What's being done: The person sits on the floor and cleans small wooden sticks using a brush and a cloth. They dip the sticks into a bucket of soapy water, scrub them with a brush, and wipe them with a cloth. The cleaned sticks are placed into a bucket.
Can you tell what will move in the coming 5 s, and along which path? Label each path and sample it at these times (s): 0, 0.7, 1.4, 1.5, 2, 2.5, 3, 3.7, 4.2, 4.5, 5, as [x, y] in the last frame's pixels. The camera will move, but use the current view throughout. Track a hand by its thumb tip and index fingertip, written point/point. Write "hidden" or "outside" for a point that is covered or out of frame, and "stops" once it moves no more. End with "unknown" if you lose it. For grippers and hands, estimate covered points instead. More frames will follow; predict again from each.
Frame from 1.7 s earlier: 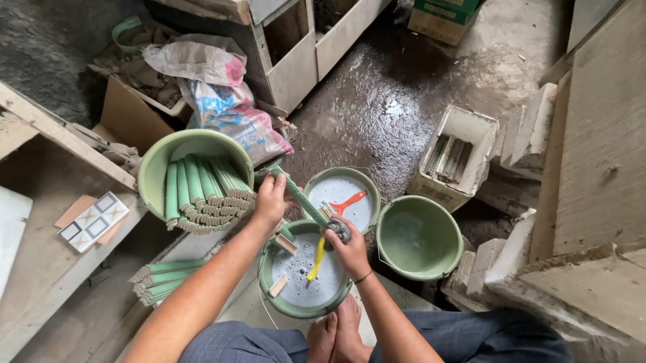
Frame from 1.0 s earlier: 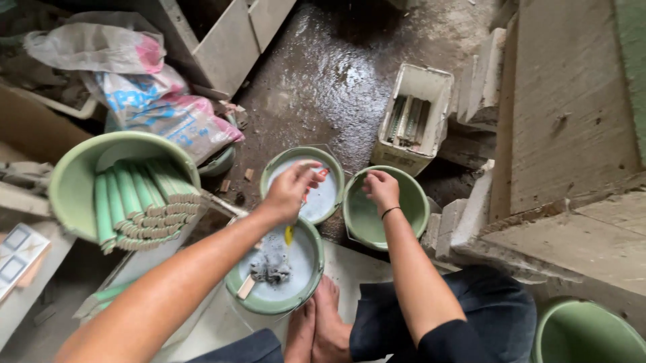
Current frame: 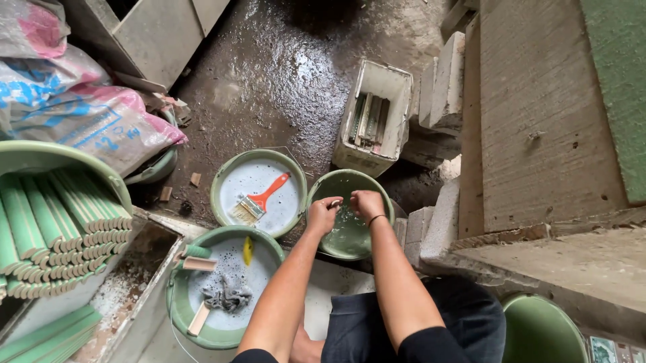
green and tan trim stick: [334, 205] [334, 205] [329, 210] [327, 211] stops
left hand: [338, 206]/[342, 198] [337, 208]/[340, 202] [329, 212]/[335, 209] [328, 213]/[334, 210] [329, 219]/[331, 211] [329, 217]/[330, 195] [335, 214]/[335, 197] [326, 218]/[328, 204] [323, 213]/[329, 202] [325, 212]/[332, 200] [324, 212]/[331, 208]
right hand: [351, 193]/[350, 194] [347, 182]/[344, 186] [344, 187]/[339, 191] [351, 195]/[352, 195] [332, 196]/[329, 203] [346, 196]/[341, 203] [349, 206]/[351, 208] [349, 200]/[353, 196] [338, 188]/[332, 195] [351, 215]/[351, 214] [352, 202]/[350, 201]

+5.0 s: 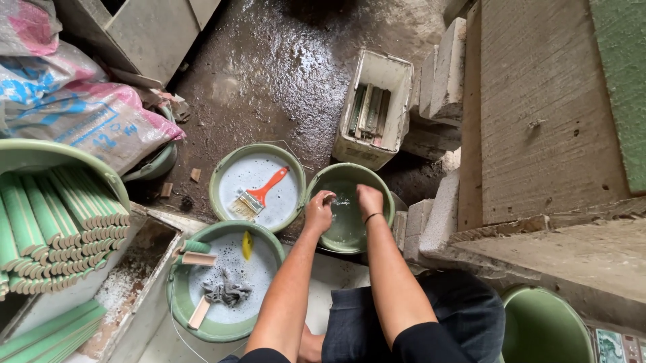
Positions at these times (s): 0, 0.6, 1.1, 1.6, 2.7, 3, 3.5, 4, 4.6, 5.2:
green and tan trim stick: [328, 200] [329, 204] [329, 204] [326, 205] [325, 203] [323, 202] [333, 188] [348, 189] [335, 204] [340, 199]
left hand: [328, 200]/[335, 196] [341, 203]/[335, 202] [336, 209]/[333, 203] [328, 213]/[328, 197] [335, 204]/[331, 192] [326, 208]/[324, 196] [327, 186]/[331, 173] [337, 209]/[341, 203] [333, 207]/[337, 207] [328, 206]/[339, 204]
right hand: [356, 190]/[354, 190] [355, 177]/[352, 176] [334, 181]/[328, 192] [349, 199]/[342, 204] [350, 181]/[350, 182] [341, 189]/[335, 197] [344, 188]/[339, 191] [356, 165]/[361, 158] [351, 199]/[347, 204] [359, 172]/[356, 173]

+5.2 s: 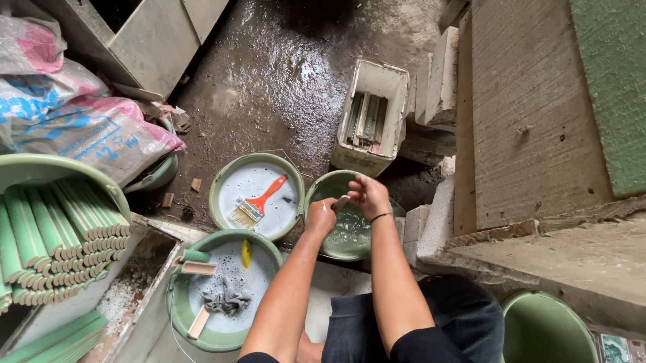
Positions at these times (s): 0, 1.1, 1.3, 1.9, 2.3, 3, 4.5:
green and tan trim stick: [340, 203] [335, 204] [331, 202] [335, 203] [345, 198] [383, 159] [12, 224]
left hand: [329, 209]/[340, 207] [335, 207]/[339, 208] [328, 208]/[332, 209] [335, 205]/[339, 205] [338, 202]/[347, 204] [377, 161]/[388, 150] [33, 225]/[29, 210]
right hand: [359, 176]/[356, 176] [352, 218]/[351, 215] [348, 184]/[341, 191] [349, 213]/[350, 212] [345, 181]/[341, 170] [411, 155]/[410, 143] [335, 185]/[336, 177]

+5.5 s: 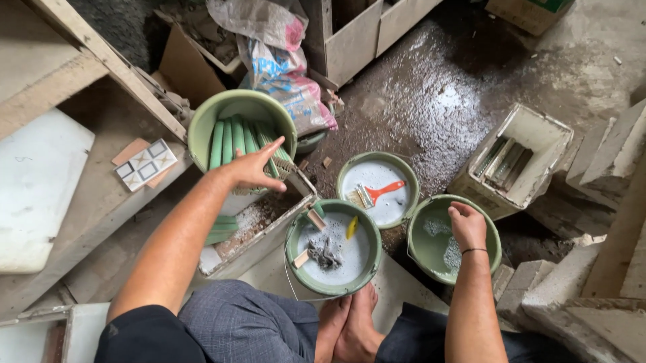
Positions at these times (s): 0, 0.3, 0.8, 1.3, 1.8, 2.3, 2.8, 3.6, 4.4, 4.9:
green and tan trim stick: [302, 258] [302, 258] [302, 258] [302, 256] [311, 237] [323, 213] [344, 206] [352, 236] [351, 238] [344, 213]
grey scrubbing cloth: [324, 254] [324, 254] [324, 254] [325, 253] [350, 229] [341, 218] [354, 215] [367, 216] [367, 218] [348, 221]
left hand: [288, 192]/[283, 138] [278, 173]/[281, 131] [274, 165]/[270, 134] [317, 256]/[307, 245] [313, 242]/[305, 239] [326, 213]/[326, 209] [343, 198]/[342, 193] [340, 246]/[340, 236] [340, 254]/[340, 245] [332, 233]/[332, 220]
right hand: [450, 208]/[452, 204] [447, 209]/[449, 204] [441, 209]/[443, 203] [327, 266]/[325, 243] [350, 239]/[346, 229] [336, 225]/[340, 214] [337, 214]/[350, 205] [362, 209]/[372, 205] [358, 214]/[365, 211] [339, 217]/[345, 211]

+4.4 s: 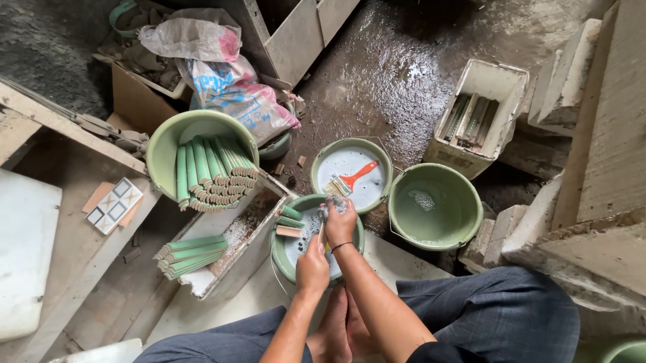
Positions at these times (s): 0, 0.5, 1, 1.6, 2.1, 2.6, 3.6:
green and tan trim stick: [324, 228] [312, 205] [318, 203] [323, 229] [316, 228] [314, 213] [328, 221]
grey scrubbing cloth: [335, 205] [318, 211] [321, 208] [334, 203] [325, 210] [319, 214] [340, 198]
left hand: [321, 246]/[320, 237] [310, 227]/[308, 215] [313, 228]/[310, 215] [320, 249]/[317, 236] [316, 240]/[313, 227] [312, 235]/[309, 222] [322, 248]/[321, 227]
right hand: [330, 204]/[336, 199] [312, 211]/[317, 204] [309, 212]/[327, 198] [327, 195]/[330, 196] [319, 206]/[317, 209] [311, 209]/[309, 211] [338, 190]/[330, 194]

